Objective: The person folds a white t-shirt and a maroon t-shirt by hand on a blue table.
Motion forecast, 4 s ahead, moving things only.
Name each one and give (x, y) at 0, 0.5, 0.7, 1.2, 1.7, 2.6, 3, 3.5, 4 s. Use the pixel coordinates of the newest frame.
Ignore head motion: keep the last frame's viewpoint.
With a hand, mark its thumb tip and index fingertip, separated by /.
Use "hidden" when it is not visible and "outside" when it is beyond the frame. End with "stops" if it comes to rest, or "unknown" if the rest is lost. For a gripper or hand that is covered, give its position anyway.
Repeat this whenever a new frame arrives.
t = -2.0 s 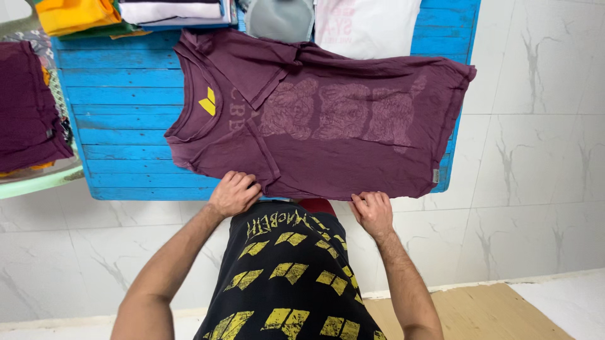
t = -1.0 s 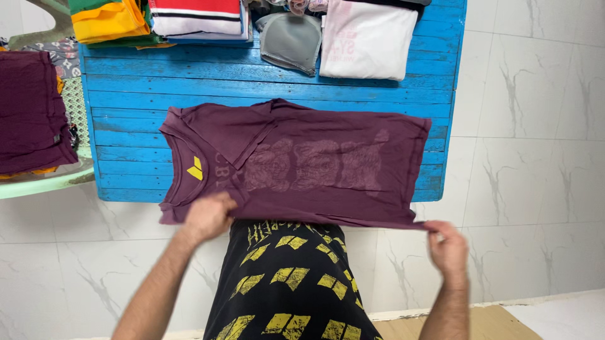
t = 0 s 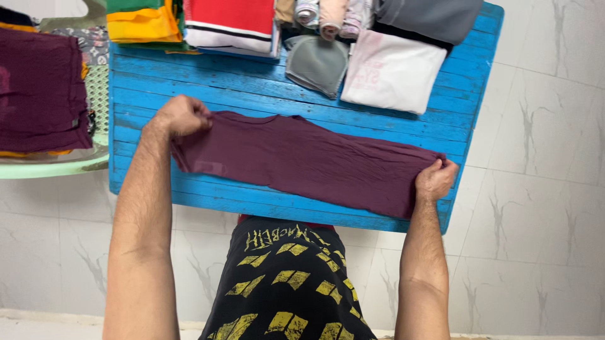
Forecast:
maroon t-shirt: (302, 159) (309, 161) (311, 161) (307, 158) (294, 159) (293, 153) stops
left hand: (209, 127)/(204, 115) (209, 177)/(188, 160) (195, 167)/(184, 147) (193, 166)/(189, 161) (213, 159)/(206, 149) (307, 174)/(306, 146) (307, 180)/(302, 147) (299, 161)/(294, 131) (297, 177)/(287, 146)
right hand: (437, 160)/(448, 162) (326, 182)/(344, 167) (329, 185)/(349, 169) (297, 128)/(306, 114) (314, 153)/(321, 146) (348, 141)/(351, 139) (346, 142)/(349, 142) (363, 165)/(372, 153) (390, 196)/(412, 194)

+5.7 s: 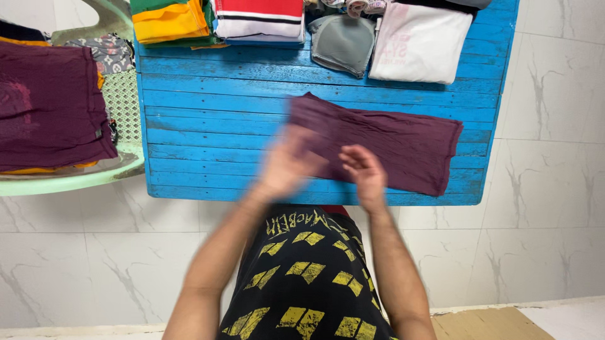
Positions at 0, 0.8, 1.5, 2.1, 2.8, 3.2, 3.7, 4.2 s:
maroon t-shirt: (371, 144) (387, 150) (400, 150) (399, 153) (396, 157) (392, 158) (386, 154) (388, 145)
left hand: (315, 164)/(319, 150) (332, 183)/(332, 163) (332, 176)/(335, 160) (338, 175)/(344, 155) (336, 175)/(347, 164) (368, 184)/(370, 157) (361, 190)/(357, 160) (338, 173)/(336, 158)
right hand: (360, 170)/(355, 150) (420, 167)/(424, 163) (454, 166)/(457, 159) (443, 170)/(448, 171) (443, 181)/(465, 174) (425, 204)/(427, 207) (431, 181)/(444, 183) (355, 178)/(377, 155)

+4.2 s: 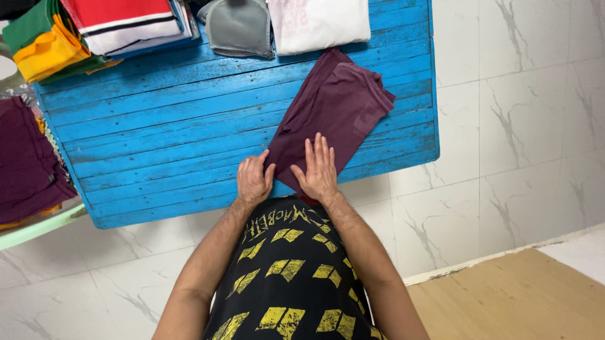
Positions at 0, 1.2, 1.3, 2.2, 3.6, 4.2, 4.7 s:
maroon t-shirt: (326, 123) (311, 140) (310, 140) (317, 132) (312, 134) (300, 135) (295, 134)
left hand: (273, 164)/(266, 150) (288, 160)/(278, 159) (287, 154)/(273, 149) (287, 110)/(275, 113) (276, 163)/(273, 164) (270, 161)/(244, 146) (320, 170)/(280, 149)
right hand: (293, 166)/(309, 137) (326, 125)/(332, 115) (336, 119)/(351, 106) (354, 105)/(359, 111) (345, 165)/(340, 162) (343, 164)/(342, 159) (330, 172)/(327, 158)

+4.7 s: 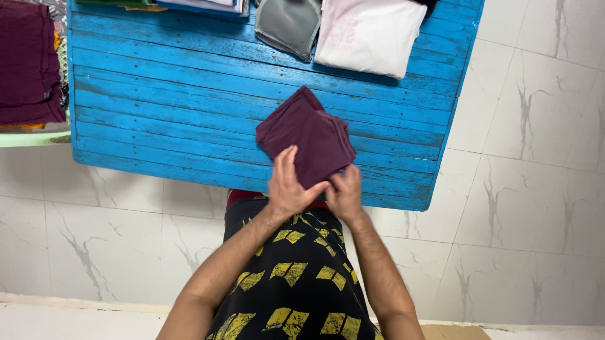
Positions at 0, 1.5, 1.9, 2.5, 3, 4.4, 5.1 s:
maroon t-shirt: (307, 137) (220, 162) (184, 148) (209, 148) (211, 153) (213, 147) (214, 138)
left hand: (321, 179)/(290, 146) (118, 169)/(116, 152) (27, 148)/(29, 138) (128, 107)/(127, 95) (181, 141)/(178, 133) (165, 115)/(162, 109) (157, 101)/(151, 101)
right hand: (327, 184)/(328, 170) (246, 179)/(254, 149) (256, 174)/(264, 148) (326, 132)/(344, 127) (347, 150)/(352, 152) (337, 115)/(342, 109) (335, 89)/(342, 91)

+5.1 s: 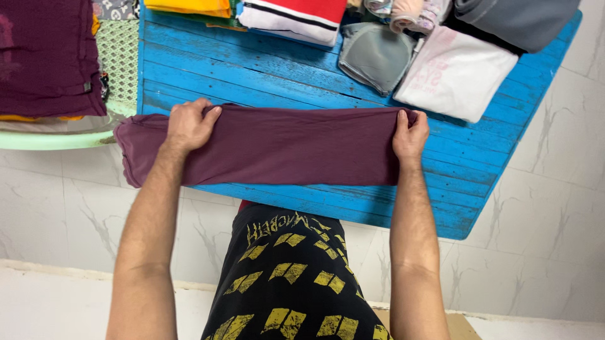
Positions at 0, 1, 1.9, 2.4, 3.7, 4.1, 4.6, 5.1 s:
maroon t-shirt: (265, 146) (267, 150) (285, 158) (285, 158) (283, 150) (286, 165) (350, 162) (360, 162)
left hand: (220, 110)/(211, 108) (316, 180)/(311, 143) (290, 159)/(278, 124) (195, 132)/(160, 109) (174, 153)/(173, 171) (179, 161)/(179, 170) (333, 220)/(342, 202) (304, 203)/(298, 185)
right hand: (401, 112)/(407, 114) (388, 193)/(388, 194) (381, 164)/(405, 148) (380, 164)/(405, 148) (354, 184)/(383, 173) (373, 191)/(383, 175) (410, 181)/(387, 173) (411, 183)/(425, 169)

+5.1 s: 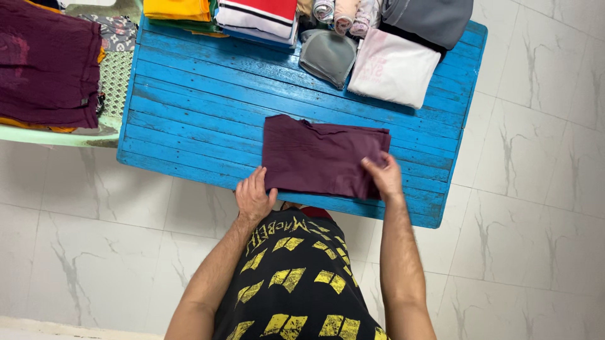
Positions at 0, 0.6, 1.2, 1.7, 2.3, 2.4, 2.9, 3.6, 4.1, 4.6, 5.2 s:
maroon t-shirt: (324, 159) (325, 168) (331, 162) (328, 165) (338, 177) (340, 177) (340, 163) (335, 164) (337, 163) stops
left hand: (272, 190)/(264, 169) (279, 204)/(278, 186) (301, 165)/(294, 145) (297, 171)/(297, 176) (293, 192)/(320, 161) (303, 185)/(326, 165) (316, 145)/(307, 149) (305, 172)/(301, 167) (308, 172)/(304, 167) (309, 157)/(305, 149) (314, 152)/(307, 148)
right hand: (364, 162)/(376, 152) (368, 173)/(390, 160) (342, 164)/(363, 148) (330, 227)/(336, 203) (351, 195)/(354, 189) (357, 189)/(362, 184) (367, 176)/(360, 182) (366, 178)/(357, 185) (362, 181)/(358, 180) (359, 180)/(356, 177) (365, 175)/(365, 176)

